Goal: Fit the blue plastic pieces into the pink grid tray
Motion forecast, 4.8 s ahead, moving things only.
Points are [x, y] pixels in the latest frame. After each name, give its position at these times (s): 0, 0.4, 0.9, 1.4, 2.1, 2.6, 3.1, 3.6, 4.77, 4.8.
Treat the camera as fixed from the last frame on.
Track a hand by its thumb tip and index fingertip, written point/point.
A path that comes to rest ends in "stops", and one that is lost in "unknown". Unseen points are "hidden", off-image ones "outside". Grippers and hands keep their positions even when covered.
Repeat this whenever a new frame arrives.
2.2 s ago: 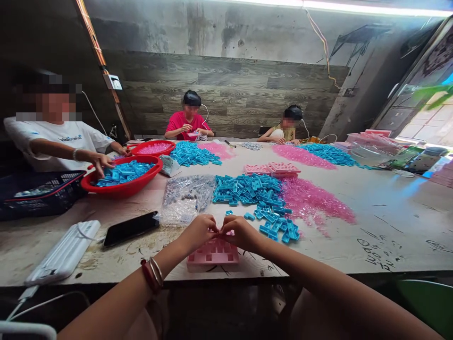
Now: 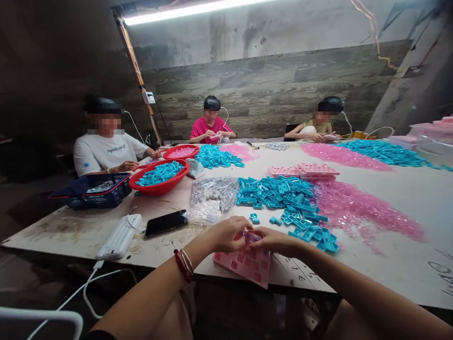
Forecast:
pink grid tray: [244, 260] [242, 269] [238, 261] [237, 258] [239, 257] [240, 242] [240, 240] [240, 240] [247, 242] [247, 242]
left hand: [247, 239]/[255, 232] [255, 231]/[248, 238] [253, 228]/[248, 237] [251, 226]/[248, 234] [250, 222]/[243, 235] [214, 207]/[220, 205] [219, 211]/[221, 212] [221, 215]/[224, 215] [244, 229]/[248, 234] [244, 229]/[248, 234]
right hand: [249, 251]/[243, 247] [244, 256]/[239, 253] [238, 247]/[238, 247] [241, 248]/[238, 244] [240, 245]/[238, 245] [250, 237]/[244, 226] [330, 216]/[328, 210] [342, 226]/[334, 218] [291, 211]/[288, 208] [291, 211]/[289, 208]

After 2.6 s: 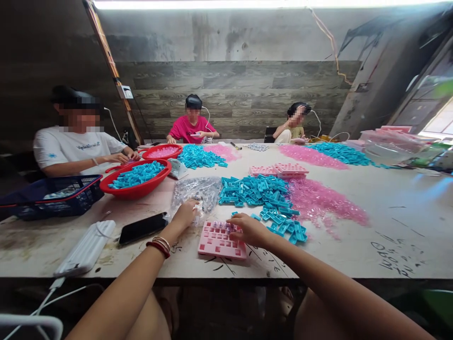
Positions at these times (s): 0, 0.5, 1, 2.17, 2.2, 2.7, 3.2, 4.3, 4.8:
left hand: [197, 207]/[203, 206] [201, 212]/[204, 212] [203, 216]/[206, 215] [226, 228]/[229, 233] [226, 227]/[229, 232] [225, 227]/[231, 231] [227, 228]/[230, 232] [227, 224]/[226, 225] [228, 231]/[229, 232]
right hand: [232, 235]/[226, 225] [301, 210]/[299, 205] [311, 219]/[305, 212] [268, 208]/[266, 205] [268, 208]/[266, 205] [269, 209]/[267, 206] [269, 209]/[267, 207] [268, 210]/[266, 206] [243, 228]/[240, 224]

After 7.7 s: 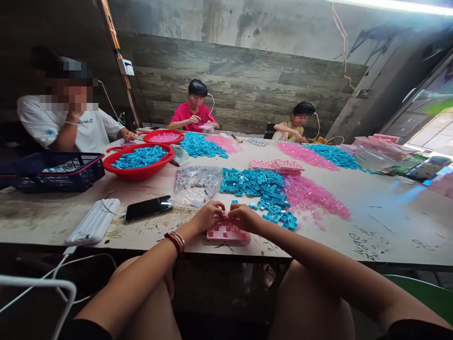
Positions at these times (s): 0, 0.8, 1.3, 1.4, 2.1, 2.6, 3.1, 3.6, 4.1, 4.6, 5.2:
pink grid tray: [228, 231] [232, 234] [223, 239] [223, 239] [219, 228] stops
left hand: [226, 217]/[226, 219] [233, 214]/[238, 209] [232, 206]/[227, 215] [232, 205]/[228, 214] [229, 216]/[225, 213] [231, 220]/[228, 214] [224, 220]/[227, 205] [216, 214]/[220, 215] [218, 207]/[218, 209] [194, 191]/[197, 190] [199, 195]/[198, 196]

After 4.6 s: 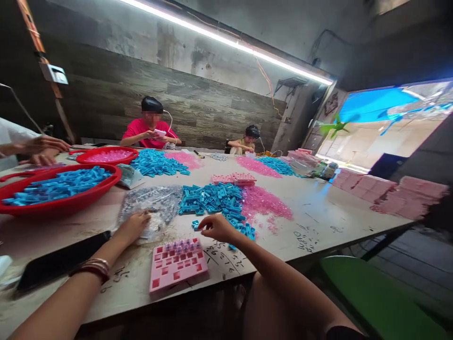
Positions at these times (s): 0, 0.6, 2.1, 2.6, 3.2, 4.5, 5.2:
pink grid tray: [178, 264] [178, 264] [181, 266] [180, 266] [180, 265] [186, 270] [186, 270]
left hand: [147, 220]/[151, 218] [151, 225]/[151, 226] [169, 255]/[176, 256] [172, 249]/[178, 255] [175, 248]/[180, 249] [176, 259]/[182, 248] [178, 257]/[180, 254]
right hand: [204, 233]/[197, 231] [198, 234]/[193, 233] [195, 247]/[186, 247] [195, 247]/[186, 248] [195, 248]/[186, 248] [183, 254]/[180, 252] [181, 259]/[178, 258]

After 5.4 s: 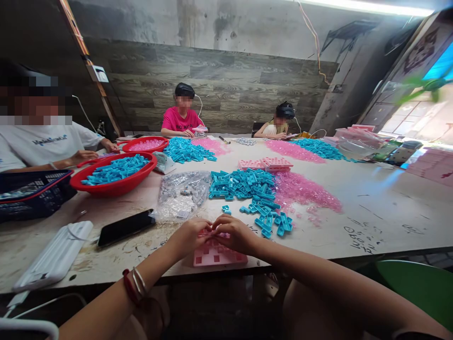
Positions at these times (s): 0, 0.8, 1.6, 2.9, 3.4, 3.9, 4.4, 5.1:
pink grid tray: [219, 250] [219, 251] [219, 252] [221, 248] [226, 254] [227, 252] [223, 257] [216, 259]
left hand: [211, 237]/[214, 234] [212, 236]/[212, 237] [212, 235]/[212, 241] [210, 237]/[214, 227] [210, 236]/[213, 233] [212, 224]/[214, 225] [226, 224]/[217, 217] [212, 217]/[212, 223]
right hand: [212, 240]/[211, 239] [215, 239]/[214, 241] [214, 237]/[216, 241] [216, 235]/[215, 223] [220, 240]/[223, 233] [222, 239]/[223, 227] [220, 239]/[223, 239] [207, 240]/[213, 241]

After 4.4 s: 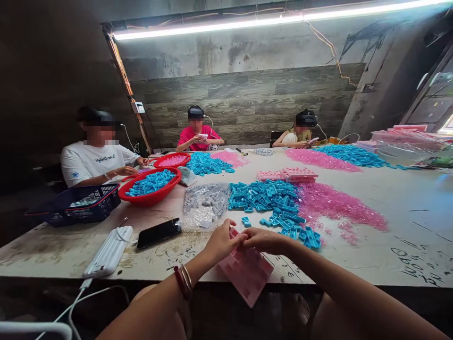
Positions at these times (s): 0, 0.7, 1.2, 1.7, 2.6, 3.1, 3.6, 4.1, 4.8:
pink grid tray: [245, 268] [238, 270] [241, 252] [238, 244] stops
left hand: [246, 235]/[237, 227] [232, 227]/[233, 233] [232, 238]/[233, 229] [220, 224]/[220, 224] [202, 217]/[207, 217] [205, 217]/[209, 215] [217, 225]/[216, 221] [225, 232]/[226, 231] [223, 234]/[227, 231]
right hand: [241, 249]/[244, 249] [229, 249]/[234, 251] [238, 227]/[238, 224] [308, 216]/[306, 207] [306, 210]/[307, 209] [268, 210]/[267, 214] [246, 251]/[236, 246] [251, 252]/[247, 249] [251, 253]/[246, 247]

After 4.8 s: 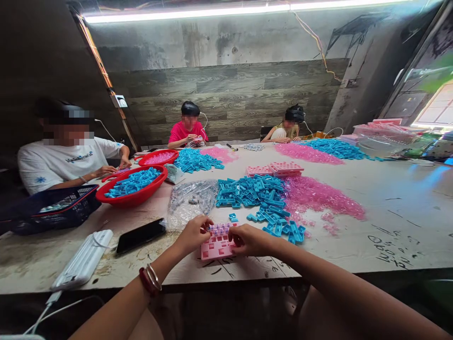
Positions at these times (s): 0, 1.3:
left hand: [208, 233]/[212, 229] [214, 241]/[216, 238]
right hand: [236, 251]/[231, 245] [242, 259]/[240, 254]

